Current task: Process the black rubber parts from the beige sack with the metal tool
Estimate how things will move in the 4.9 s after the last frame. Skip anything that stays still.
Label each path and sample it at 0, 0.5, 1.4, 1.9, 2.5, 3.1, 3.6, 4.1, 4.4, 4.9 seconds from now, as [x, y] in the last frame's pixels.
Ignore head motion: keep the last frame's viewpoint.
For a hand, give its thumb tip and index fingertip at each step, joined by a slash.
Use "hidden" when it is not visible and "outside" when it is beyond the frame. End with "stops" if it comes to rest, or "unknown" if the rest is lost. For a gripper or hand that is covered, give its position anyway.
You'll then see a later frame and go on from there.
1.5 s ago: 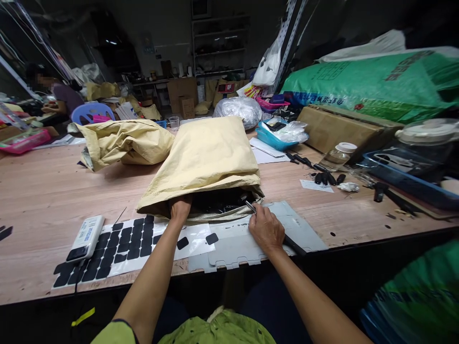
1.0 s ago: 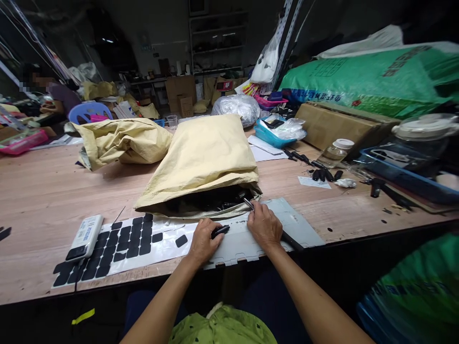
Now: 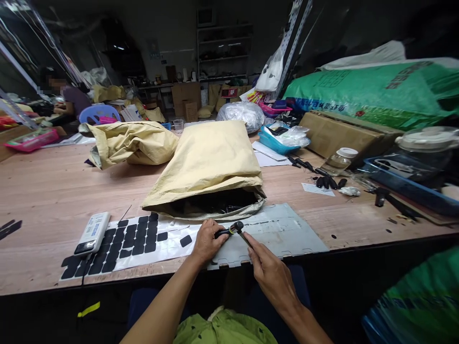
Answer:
small metal hammer with black handle: [261, 256] [266, 240] [271, 228] [273, 228] [273, 228] [272, 228] [268, 243] [263, 256] [256, 259] [270, 229]
left hand: [226, 234]/[229, 231] [226, 235]/[228, 231] [216, 303]/[220, 293] [192, 212]/[195, 215] [184, 206]/[180, 206] [232, 236]/[231, 230] stops
right hand: [252, 249]/[243, 232] [253, 228]/[247, 217] [256, 217]/[254, 208] [256, 217]/[254, 207] [256, 217]/[255, 207] [256, 217]/[255, 208] [256, 231]/[253, 217] [254, 246]/[246, 229] [247, 249]/[238, 233] [255, 216]/[252, 207]

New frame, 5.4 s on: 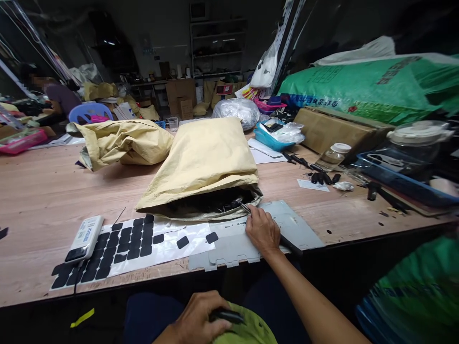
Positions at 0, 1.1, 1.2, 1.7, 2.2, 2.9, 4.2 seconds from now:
small metal hammer with black handle: [268, 226] [267, 226] [267, 226] [267, 226] [268, 243] [257, 257] [265, 226]
right hand: [251, 216]/[248, 206] [251, 216]/[248, 206] [251, 216]/[248, 206] [250, 217]/[248, 206] [253, 229]/[250, 213] [244, 248]/[236, 229] [248, 215]/[247, 203]

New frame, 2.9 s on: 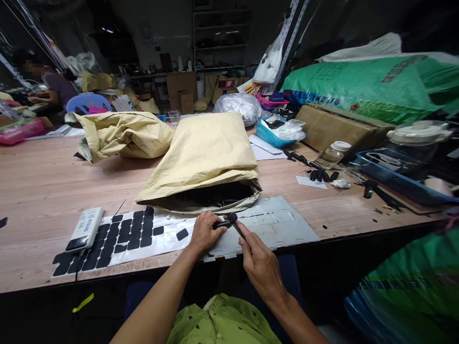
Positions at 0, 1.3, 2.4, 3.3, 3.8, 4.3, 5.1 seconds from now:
small metal hammer with black handle: [255, 249] [263, 220] [263, 220] [265, 226] [257, 253] [253, 253] [267, 221]
black rubber part: hidden hidden hidden [225, 226] [223, 226] [222, 226] [241, 302]
left hand: [225, 227]/[223, 226] [211, 286]/[212, 276] [197, 205]/[196, 202] [227, 229]/[226, 224] [227, 229]/[227, 223] [227, 229]/[226, 226] [235, 300]/[238, 290]
right hand: [243, 241]/[235, 223] [247, 210]/[246, 199] [247, 210]/[246, 198] [252, 214]/[248, 201] [247, 243]/[239, 225] [241, 240]/[233, 224] [251, 208]/[249, 198]

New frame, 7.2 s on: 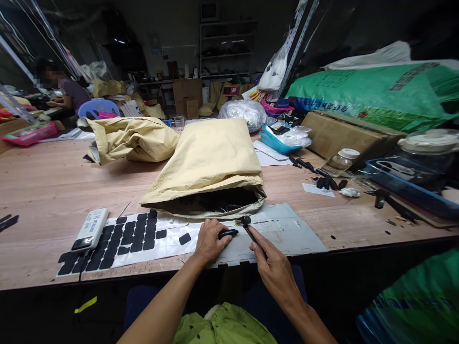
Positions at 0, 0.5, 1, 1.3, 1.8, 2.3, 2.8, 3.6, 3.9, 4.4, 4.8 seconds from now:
small metal hammer with black handle: [268, 255] [257, 258] [268, 227] [267, 226] [268, 225] [268, 225] [269, 224] [267, 244] [265, 255] [253, 258] [272, 227]
black rubber part: [227, 233] [223, 233] [227, 234] [238, 255] hidden hidden hidden hidden hidden hidden hidden
black rubber part: hidden hidden hidden hidden hidden hidden [220, 213] [230, 228] stops
left hand: [230, 236]/[230, 231] [229, 236]/[228, 233] [228, 236]/[228, 232] [239, 263]/[241, 257] [209, 302]/[211, 287] [206, 209]/[209, 201] [220, 217]/[218, 213] [233, 233]/[232, 226] stops
right hand: [253, 243]/[247, 226] [246, 249]/[236, 232] [254, 212]/[250, 204] [252, 213]/[251, 204] [252, 215]/[251, 205] [252, 215]/[251, 204] [252, 214]/[251, 204] [254, 230]/[252, 215] [251, 243]/[245, 226] [243, 245]/[234, 229] [258, 213]/[254, 203]

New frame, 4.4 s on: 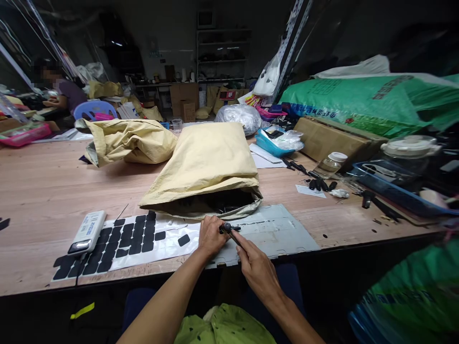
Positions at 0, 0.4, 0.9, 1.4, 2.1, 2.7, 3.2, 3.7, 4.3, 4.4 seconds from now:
small metal hammer with black handle: [252, 258] [270, 228] [271, 225] [270, 226] [269, 224] [270, 225] [271, 226] [265, 254] [255, 256] [260, 246]
black rubber part: [229, 229] [229, 230] [237, 267] hidden hidden hidden hidden hidden hidden hidden
black rubber part: hidden hidden hidden hidden hidden [228, 220] [230, 231] stops
left hand: [232, 232]/[229, 230] [231, 234]/[229, 229] [234, 271]/[236, 263] [209, 298]/[215, 285] [212, 211]/[216, 206] [225, 221]/[223, 219] [230, 236]/[229, 230] stops
right hand: [243, 246]/[234, 230] [256, 214]/[252, 205] [256, 215]/[255, 205] [256, 215]/[254, 205] [256, 215]/[254, 204] [255, 215]/[254, 204] [255, 214]/[254, 204] [252, 242]/[244, 224] [245, 245]/[237, 229] [250, 234]/[243, 220]

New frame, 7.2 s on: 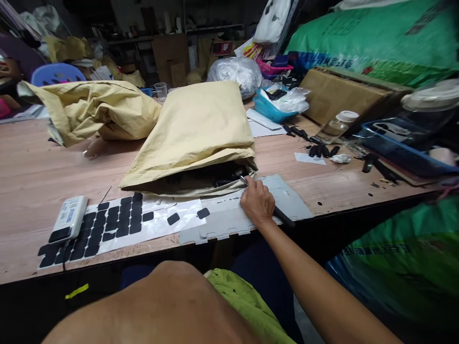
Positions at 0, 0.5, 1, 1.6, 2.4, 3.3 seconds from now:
small metal hammer with black handle: [263, 199] [264, 196] [265, 198] [264, 197] [265, 197] [256, 225]
right hand: [248, 188]/[248, 176] [248, 188]/[248, 176] [248, 188]/[248, 176] [249, 188]/[247, 176] [250, 187]/[247, 176] [243, 215]/[234, 198]

